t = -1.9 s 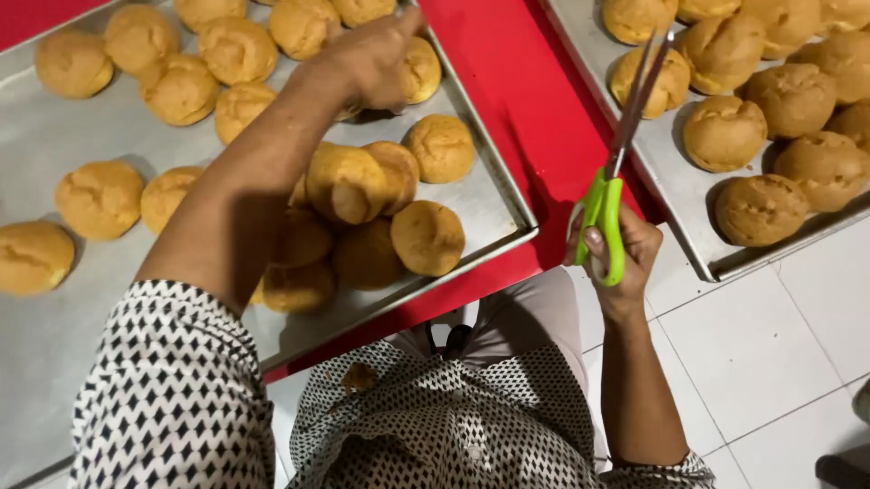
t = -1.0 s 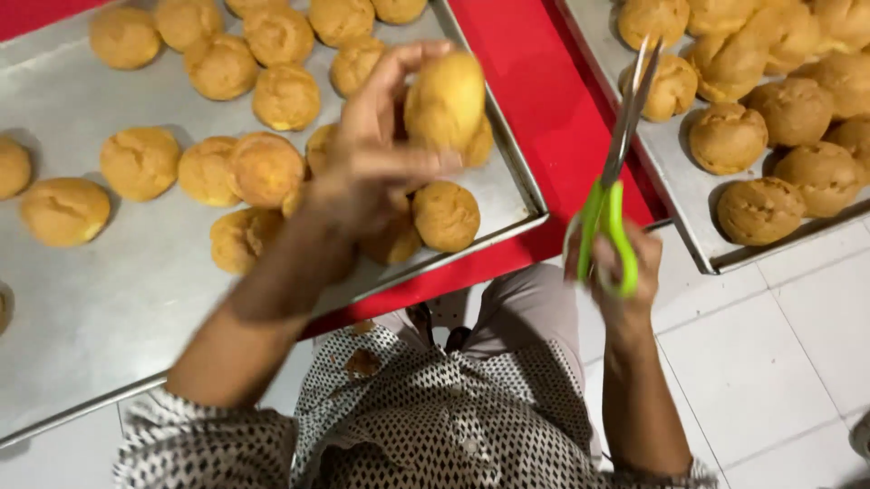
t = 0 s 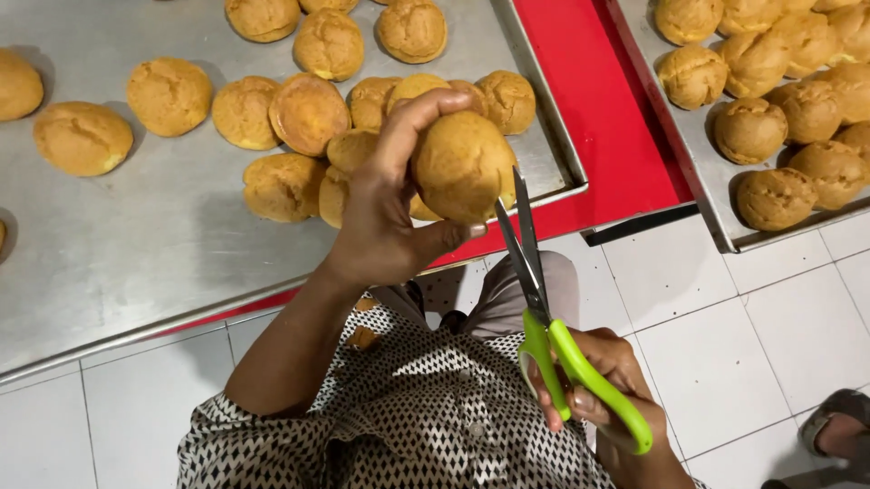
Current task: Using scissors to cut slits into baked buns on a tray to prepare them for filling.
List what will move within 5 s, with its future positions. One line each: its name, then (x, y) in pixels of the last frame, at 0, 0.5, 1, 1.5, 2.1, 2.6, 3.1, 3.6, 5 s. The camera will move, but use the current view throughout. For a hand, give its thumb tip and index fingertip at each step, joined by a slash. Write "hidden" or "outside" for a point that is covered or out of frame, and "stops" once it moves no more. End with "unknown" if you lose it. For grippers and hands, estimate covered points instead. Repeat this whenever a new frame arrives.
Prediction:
green-handled scissors: (542, 319) (526, 310) (517, 318) (511, 316) (513, 323) (505, 322) (503, 309) (498, 317) (529, 320)
round golden bun: (464, 166) (462, 180) (446, 191) (436, 195) (431, 194) (422, 201) (423, 185) (419, 187) (450, 200)
left hand: (486, 217)/(459, 101) (476, 224)/(466, 114) (446, 220)/(446, 130) (440, 221)/(442, 137) (418, 207)/(432, 132) (410, 222)/(436, 146) (408, 199)/(409, 102) (399, 191)/(407, 121) (411, 250)/(421, 137)
right hand: (575, 402)/(535, 362) (540, 383)/(523, 369) (546, 397)/(517, 375) (536, 390)/(513, 378) (542, 403)/(527, 394) (538, 397)/(534, 395) (521, 386)/(503, 376) (525, 388)/(516, 386) (550, 398)/(526, 391)

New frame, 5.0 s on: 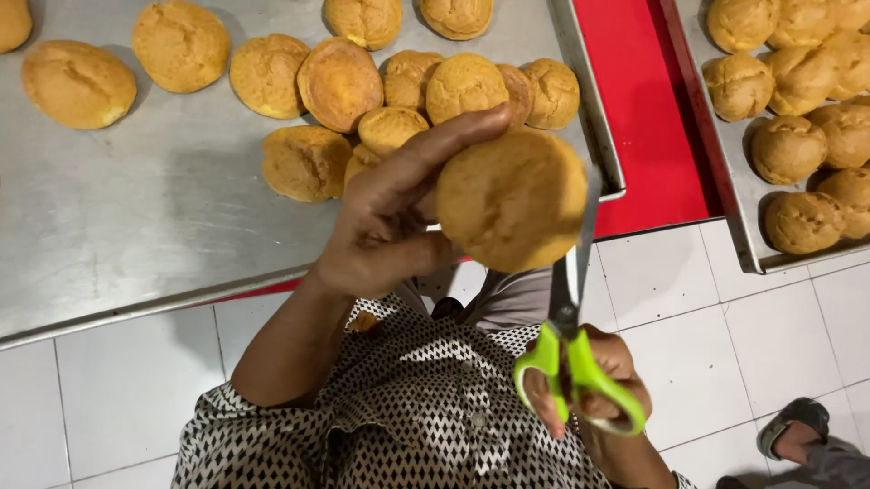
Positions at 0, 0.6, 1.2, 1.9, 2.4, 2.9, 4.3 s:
green-handled scissors: (564, 326) (520, 337) (524, 332) (579, 312) (534, 329) (530, 330) (530, 306)
round golden bun: (513, 198) (468, 195) (467, 213) (509, 206) (477, 202) (474, 204) (448, 182)
left hand: (463, 249)/(488, 126) (463, 216)/(478, 117) (472, 242)/(491, 147) (463, 247)/(481, 147) (478, 271)/(464, 132) (479, 259)/(471, 139) (407, 122)/(460, 139)
right hand: (584, 409)/(556, 398) (523, 396)/(523, 389) (546, 406)/(525, 392) (614, 391)/(565, 400) (537, 399)/(523, 374) (539, 402)/(519, 378) (546, 379)/(578, 383)

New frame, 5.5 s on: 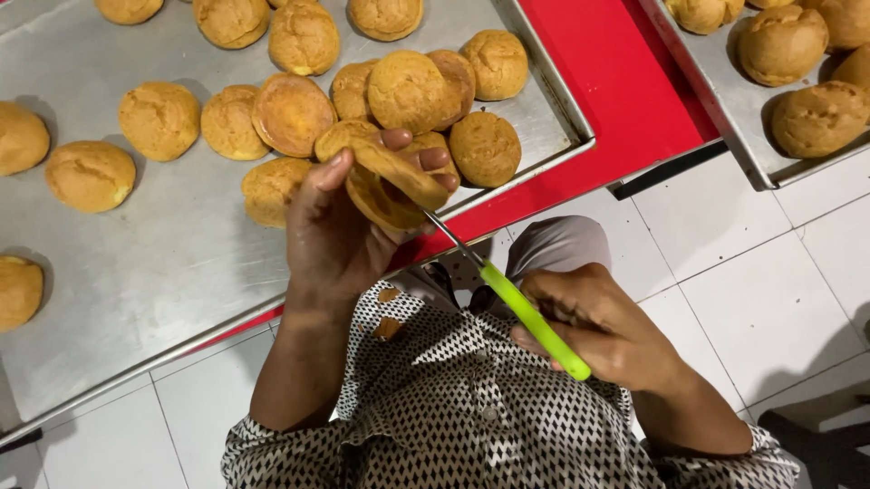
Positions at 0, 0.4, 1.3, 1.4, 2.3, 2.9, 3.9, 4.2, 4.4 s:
green-handled scissors: (485, 269) (484, 260) (674, 76) (664, 81) (648, 85) (639, 90) (642, 89) stops
round golden bun: (396, 182) (407, 186) outside stops
round golden bun: (385, 12) (385, 12) (385, 12) (385, 12) (381, 38) (384, 31) stops
left hand: (345, 160)/(406, 142) (372, 164)/(416, 145) outside outside (380, 61)/outside outside outside (305, 11)/(260, 14) (299, 36)/(262, 6)
right hand: (508, 328)/(531, 338) (503, 316)/(519, 329) (648, 137)/(632, 132) (641, 140)/(626, 131) (626, 138)/(619, 147) (617, 144)/(614, 146) (618, 144)/(617, 149) (626, 142)/(621, 146) (625, 141)/(620, 142)

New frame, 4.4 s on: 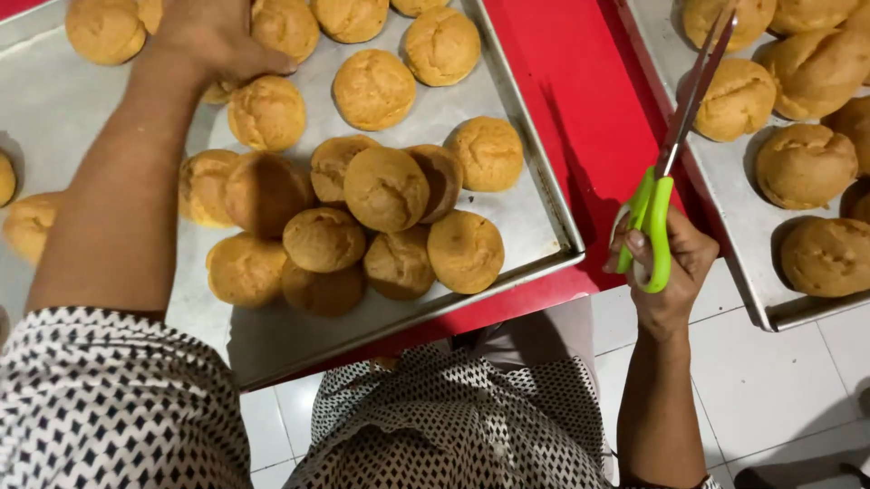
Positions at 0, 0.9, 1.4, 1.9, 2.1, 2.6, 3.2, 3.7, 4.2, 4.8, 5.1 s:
green-handled scissors: (661, 177) (671, 163) (672, 160) (671, 160) (671, 158) (667, 161) (662, 163) (659, 162) (667, 187) (527, 462) (524, 469)
round golden bun: (485, 153) (485, 153) (485, 153) (485, 153) (485, 153) (485, 153) (485, 153) (492, 178) (494, 166) (369, 279) (357, 301)
round golden bun: (374, 90) (374, 90) (374, 90) (374, 90) (374, 90) (393, 78) (365, 71) stops
round golden bun: (266, 113) (266, 113) (264, 107) (291, 89) (308, 96) (293, 104) stops
round golden bun: (284, 27) (215, 54) (280, 25) stops
left hand: (293, 65)/(256, 30) (231, 78)/(221, 19) (303, 111)/(268, 75) (329, 72)/(284, 53) (346, 81)/(287, 53) (393, 113)/(404, 40) (478, 117)/(466, 71) (483, 209)/(472, 149) (477, 207)/(485, 108) (408, 295)/(351, 196) (397, 309)/(345, 215)
right hand: (629, 232)/(624, 229) (634, 222)/(630, 229) (638, 219)/(632, 220) (636, 218)/(632, 221) (636, 219)/(633, 225) (633, 220)/(624, 215) (628, 218)/(623, 219) (627, 217)/(620, 214) (643, 260)/(636, 269) outside outside

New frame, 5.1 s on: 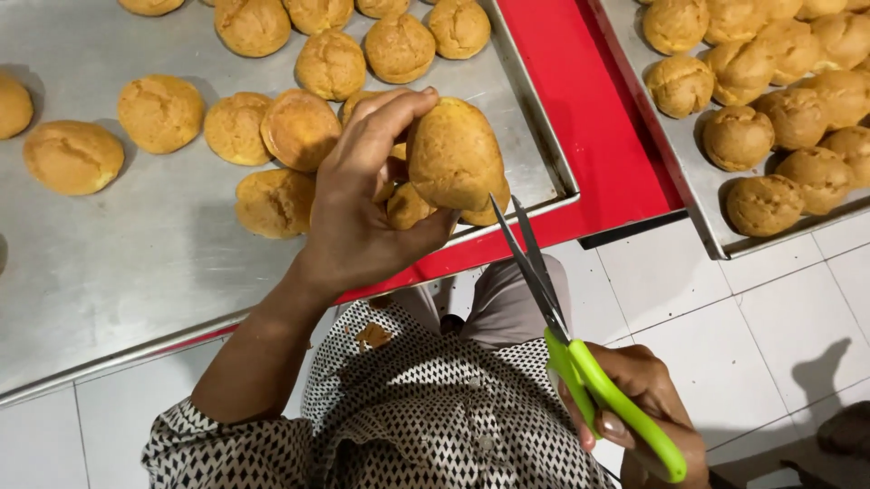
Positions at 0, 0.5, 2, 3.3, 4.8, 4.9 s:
green-handled scissors: (561, 340) (542, 326) (519, 319) (511, 318) stops
round golden bun: (454, 153) (460, 181) (454, 195) (454, 193) (451, 197) (448, 198)
left hand: (455, 203)/(435, 101) (459, 223)/(445, 130) (463, 230)/(441, 139) (429, 226)/(438, 166) (429, 240)/(440, 162) (434, 235)/(441, 169)
right hand: (603, 423)/(569, 408) (573, 402)/(536, 388) (538, 390)/(517, 379) (526, 388)/(509, 377) stops

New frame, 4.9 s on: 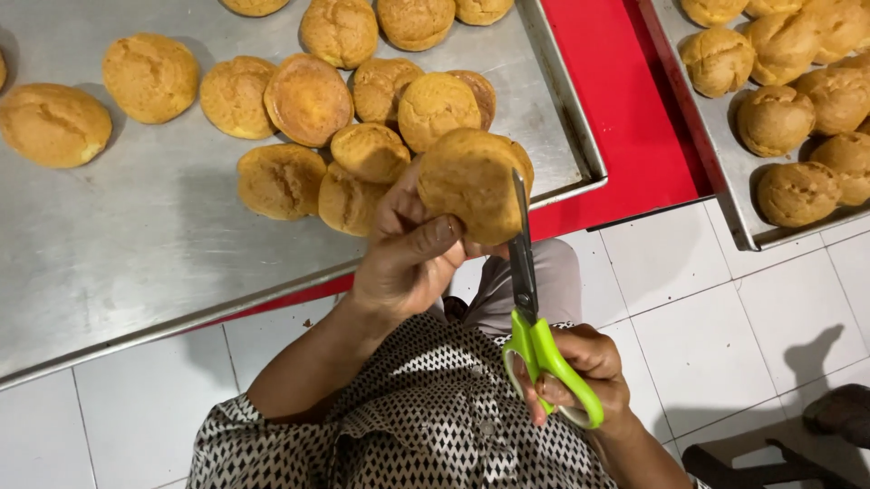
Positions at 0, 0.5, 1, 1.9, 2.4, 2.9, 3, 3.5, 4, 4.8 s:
green-handled scissors: (526, 315) (535, 328) (531, 327) (524, 332) (526, 338) (526, 340) (532, 331) (566, 302) (533, 324) (515, 328)
round golden bun: (470, 186) (463, 185) (469, 212) (451, 202) (449, 213) (455, 226) (448, 221) (477, 212) (454, 209) (441, 211)
left hand: (454, 226)/(461, 153) (439, 211)/(453, 122) (442, 232)/(475, 148) (463, 249)/(455, 142) (428, 259)/(445, 169) (436, 250)/(458, 168) (430, 269)/(455, 157) (470, 285)/(447, 137) (431, 274)/(421, 137) (458, 270)/(447, 140)
right hand: (544, 389)/(526, 378) (565, 408)/(545, 400) (564, 407)/(551, 405) (546, 407)/(522, 389) (551, 411)/(530, 389) (555, 413)/(535, 401) (556, 408)/(534, 398) (616, 366)/(568, 386) (543, 400)/(530, 384) (527, 398)/(511, 377)

